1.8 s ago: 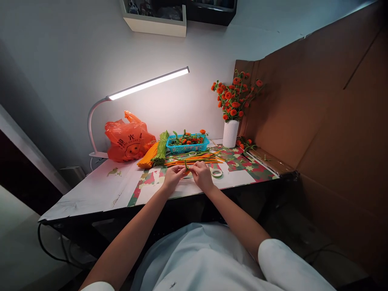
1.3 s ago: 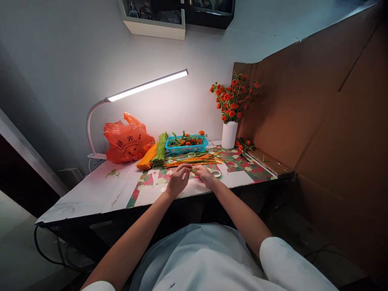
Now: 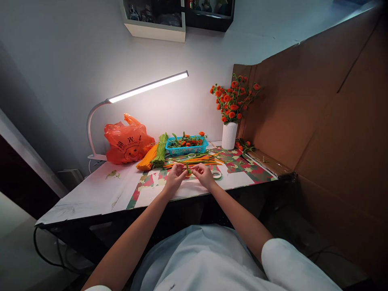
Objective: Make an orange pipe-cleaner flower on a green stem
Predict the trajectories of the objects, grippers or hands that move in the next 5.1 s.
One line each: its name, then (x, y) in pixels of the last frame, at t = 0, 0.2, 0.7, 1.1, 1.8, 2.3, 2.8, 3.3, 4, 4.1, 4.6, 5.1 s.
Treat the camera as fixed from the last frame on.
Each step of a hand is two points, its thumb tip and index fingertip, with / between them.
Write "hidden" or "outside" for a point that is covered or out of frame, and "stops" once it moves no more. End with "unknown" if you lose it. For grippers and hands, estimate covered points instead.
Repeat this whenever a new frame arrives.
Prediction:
small orange pipe-cleaner flower with green stem: (189, 171) (188, 172) (188, 173) (191, 173) (192, 172) (189, 177) (188, 175) (190, 174) (189, 178) (189, 178) (194, 177) (192, 176)
left hand: (189, 170)/(184, 168) (191, 172)/(187, 170) (191, 175)/(188, 171) (191, 175)/(192, 172) (192, 175)/(193, 172) (190, 173)/(191, 176) (188, 170)/(188, 173) (192, 176)/(190, 173) (191, 173)/(191, 179) (192, 174)/(191, 178) (195, 179)/(193, 177) (192, 176)/(191, 175)
right hand: (192, 170)/(191, 171) (190, 171)/(190, 173) (191, 173)/(191, 175) (192, 172)/(190, 174) (192, 173)/(192, 177) (191, 177)/(188, 176) (192, 173)/(190, 175) (193, 174)/(192, 171) (193, 177)/(194, 181) stops

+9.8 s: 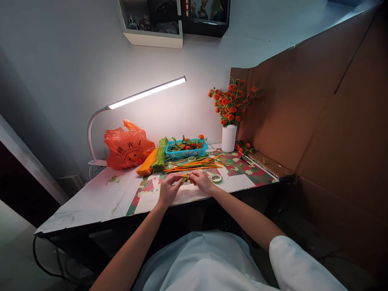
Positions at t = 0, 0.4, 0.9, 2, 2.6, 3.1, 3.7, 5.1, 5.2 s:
right hand: (189, 174)/(190, 181) (187, 182)/(188, 186) (188, 179)/(190, 184) (187, 182)/(185, 182) (187, 183)/(187, 185) (188, 178)/(188, 180) (189, 180)/(186, 179) stops

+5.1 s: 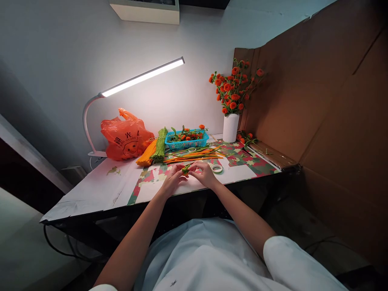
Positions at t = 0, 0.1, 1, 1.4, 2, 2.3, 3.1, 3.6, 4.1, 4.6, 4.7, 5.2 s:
left hand: (185, 171)/(185, 167) (185, 169)/(185, 168) (186, 170)/(186, 169) (186, 169)/(185, 169) (186, 168)/(187, 169) (187, 170)/(185, 168) (190, 173)/(188, 175) (181, 169)/(181, 173) (177, 165)/(175, 165) (182, 166)/(182, 170) stops
right hand: (187, 172)/(187, 172) (188, 172)/(188, 172) (189, 169)/(188, 171) (190, 167)/(188, 168) (189, 169)/(186, 172) (191, 166)/(187, 166) (189, 170)/(190, 173) (201, 163)/(201, 164) (193, 160)/(194, 158) (183, 173)/(187, 166) (185, 171)/(189, 167) (191, 170)/(188, 172)

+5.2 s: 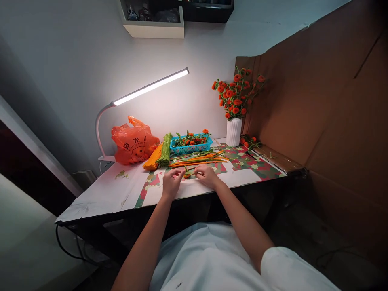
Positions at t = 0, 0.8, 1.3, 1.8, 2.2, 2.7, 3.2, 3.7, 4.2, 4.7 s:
right hand: (196, 174)/(192, 176) (190, 170)/(189, 172) (189, 172)/(188, 174) (190, 171)/(189, 173) stops

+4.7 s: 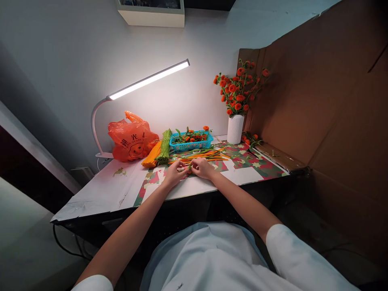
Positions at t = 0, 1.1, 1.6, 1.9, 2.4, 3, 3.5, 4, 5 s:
small orange pipe-cleaner flower with green stem: (189, 169) (189, 169) (189, 169) (189, 169) (190, 169) (189, 168) (190, 170) (189, 165) (187, 161)
left hand: (189, 169)/(185, 167) (187, 168)/(187, 170) (187, 167)/(185, 168) (188, 166)/(188, 167) (191, 168)/(190, 168) (190, 166)/(189, 167) (192, 169)/(192, 172) (189, 163)/(188, 166) (188, 163)/(186, 160)
right hand: (192, 169)/(191, 168) (191, 168)/(189, 168) (191, 167)/(190, 169) (191, 167)/(190, 169) (190, 167)/(191, 167) (188, 166)/(190, 168) (190, 171)/(194, 172) (187, 164)/(193, 165) (187, 159)/(189, 160)

